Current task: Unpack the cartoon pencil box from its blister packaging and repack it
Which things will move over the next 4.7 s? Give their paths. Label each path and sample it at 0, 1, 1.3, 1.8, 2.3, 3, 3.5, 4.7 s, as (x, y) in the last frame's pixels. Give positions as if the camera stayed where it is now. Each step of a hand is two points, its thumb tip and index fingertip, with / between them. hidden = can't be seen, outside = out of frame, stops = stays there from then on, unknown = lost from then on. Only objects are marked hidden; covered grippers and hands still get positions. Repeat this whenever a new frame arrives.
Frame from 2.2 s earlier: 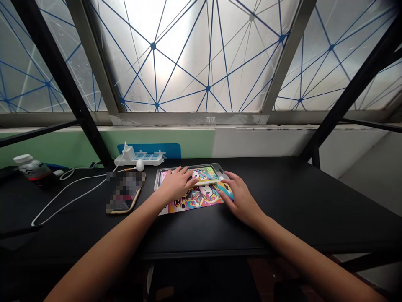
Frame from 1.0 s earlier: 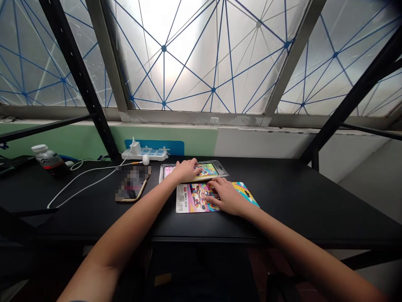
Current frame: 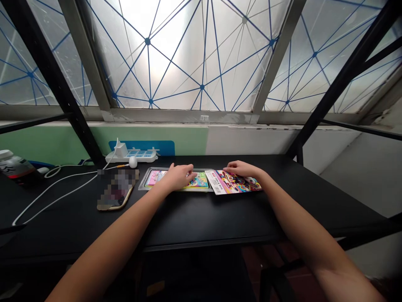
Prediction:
colorful cartoon backing card: (237, 182) (246, 180) (242, 183) (244, 182) (234, 181) (201, 183) (205, 168) (199, 185)
green cartoon pencil box: (178, 179) (178, 179) (181, 180) (193, 180) (189, 180) (194, 172) (197, 166) (198, 173)
clear plastic blister tray: (178, 180) (178, 180) (181, 181) (195, 181) (192, 180) (197, 174) (200, 169) (199, 173)
left hand: (195, 173)/(191, 176) (197, 176)/(193, 175) (199, 172)/(197, 174) (186, 157)/(185, 162) (163, 146)/(178, 157) (190, 167)/(186, 171) (197, 171)/(188, 169) (194, 184)/(194, 163)
right hand: (221, 170)/(229, 174) (219, 168)/(223, 170) (214, 167)/(218, 172) (216, 168)/(221, 173) (204, 176)/(205, 168) (190, 176)/(197, 174) (200, 171)/(204, 169) (199, 186)/(199, 165)

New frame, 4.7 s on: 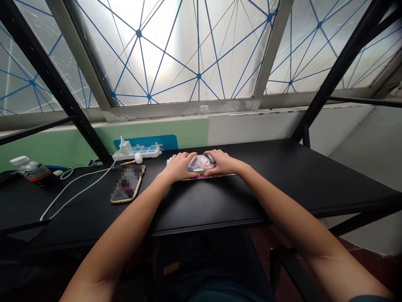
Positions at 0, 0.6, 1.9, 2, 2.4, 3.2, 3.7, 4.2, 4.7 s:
colorful cartoon backing card: (204, 174) (203, 162) (201, 160) (201, 160) (203, 164) (206, 162) (230, 161) (233, 161) (244, 160)
green cartoon pencil box: (202, 164) (200, 161) (198, 164) (198, 164) hidden hidden (190, 164) stops
clear plastic blister tray: (203, 164) (201, 161) (198, 164) (198, 165) hidden hidden (187, 165) stops
left hand: (199, 175)/(197, 155) (203, 173)/(202, 149) (196, 168)/(195, 162) (197, 169)/(195, 163) (200, 173)/(199, 165) (199, 173)/(194, 155) (199, 172)/(194, 157) (196, 167)/(193, 156) (192, 165)/(191, 157)
right hand: (204, 175)/(202, 156) (200, 173)/(202, 150) (199, 169)/(199, 162) (198, 170)/(199, 162) (196, 174)/(196, 165) (201, 182)/(194, 161) (228, 168)/(224, 161) (207, 172)/(200, 160) (224, 168)/(213, 158)

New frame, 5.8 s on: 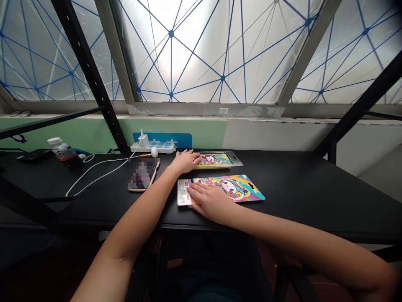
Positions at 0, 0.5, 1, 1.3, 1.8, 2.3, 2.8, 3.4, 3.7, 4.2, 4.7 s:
colorful cartoon backing card: (220, 189) (217, 182) stops
green cartoon pencil box: (207, 160) (207, 160) (210, 160) (209, 160) (209, 160) (209, 157) (212, 149) (216, 185) (217, 184) (222, 186) (219, 184)
left hand: (201, 159)/(200, 155) (201, 159)/(201, 155) (202, 160)/(200, 155) (202, 159)/(200, 156) (202, 159)/(200, 154) (201, 157)/(197, 146) (202, 156)/(199, 146) (195, 196)/(189, 174) (195, 196)/(186, 170) (196, 192)/(181, 169) (193, 188)/(187, 192)
right hand: (192, 202)/(188, 189) (194, 187)/(190, 183) (220, 158)/(221, 158) (218, 161)/(218, 155) (218, 164)/(219, 157) (219, 163)/(221, 152) (224, 154)/(225, 147) (233, 199)/(234, 183) (237, 193)/(236, 180) (252, 176)/(243, 171) (242, 179)/(243, 183)

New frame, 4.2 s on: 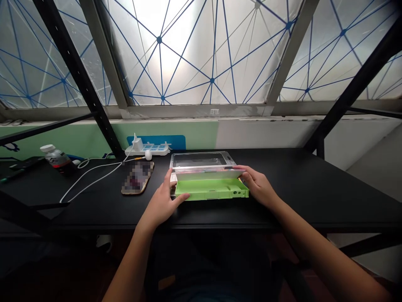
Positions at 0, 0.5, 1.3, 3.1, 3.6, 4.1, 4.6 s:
green cartoon pencil box: (210, 185) (208, 183) (205, 181) (205, 180) (203, 180) (203, 149) (198, 159)
left hand: (187, 192)/(173, 170) (184, 188)/(179, 192) (179, 188)/(177, 170) (170, 178)/(175, 175) (175, 183)/(171, 171) (186, 154)/(180, 143) (178, 155)/(176, 158)
right hand: (240, 174)/(233, 170) (232, 177)/(233, 181) (201, 171)/(202, 173) (238, 183)/(231, 174) (229, 189)/(228, 171) (224, 156)/(225, 145) (221, 161)/(220, 151)

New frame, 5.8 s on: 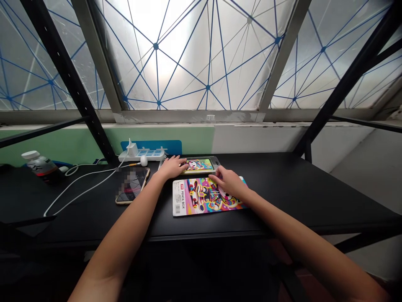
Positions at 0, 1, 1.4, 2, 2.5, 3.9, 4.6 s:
colorful cartoon backing card: (210, 195) (252, 180) (254, 179) (251, 182) (248, 180) (212, 178) (211, 170)
green cartoon pencil box: (190, 166) (189, 174) (189, 173) (200, 177) (204, 176) hidden hidden
clear plastic blister tray: (192, 166) (190, 174) (191, 174) (202, 177) (206, 176) hidden hidden
left hand: (187, 166)/(185, 161) (194, 170)/(193, 169) (194, 170)/(193, 169) (208, 173)/(207, 170) (175, 146)/(184, 152) (184, 162)/(183, 157) (197, 159)/(193, 160)
right hand: (210, 176)/(216, 178) (228, 169)/(231, 173) (230, 167)/(234, 170) (223, 170)/(229, 173) (233, 173)/(231, 169) (220, 169)/(224, 172) (219, 165)/(228, 160)

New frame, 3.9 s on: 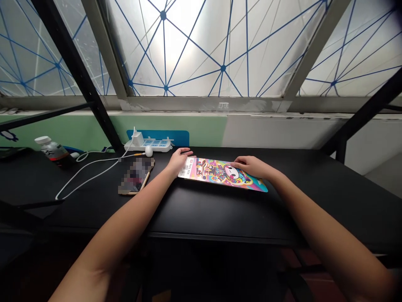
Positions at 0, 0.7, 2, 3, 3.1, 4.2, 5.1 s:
colorful cartoon backing card: (221, 174) (221, 166) (217, 176) (219, 164) (219, 164) (238, 164) (258, 166)
green cartoon pencil box: hidden hidden (217, 165) hidden hidden hidden (203, 163)
clear plastic blister tray: hidden hidden (218, 167) hidden hidden hidden (204, 163)
left hand: (191, 154)/(189, 150) (205, 152)/(201, 154) (209, 178)/(213, 154) (211, 175)/(207, 164) (213, 175)/(208, 161) (213, 171)/(206, 151) (208, 164)/(201, 154)
right hand: (230, 164)/(235, 168) (231, 161)/(242, 156) (220, 172)/(220, 156) (217, 179)/(216, 166) (215, 181)/(213, 165) (227, 171)/(226, 165) (233, 171)/(226, 158)

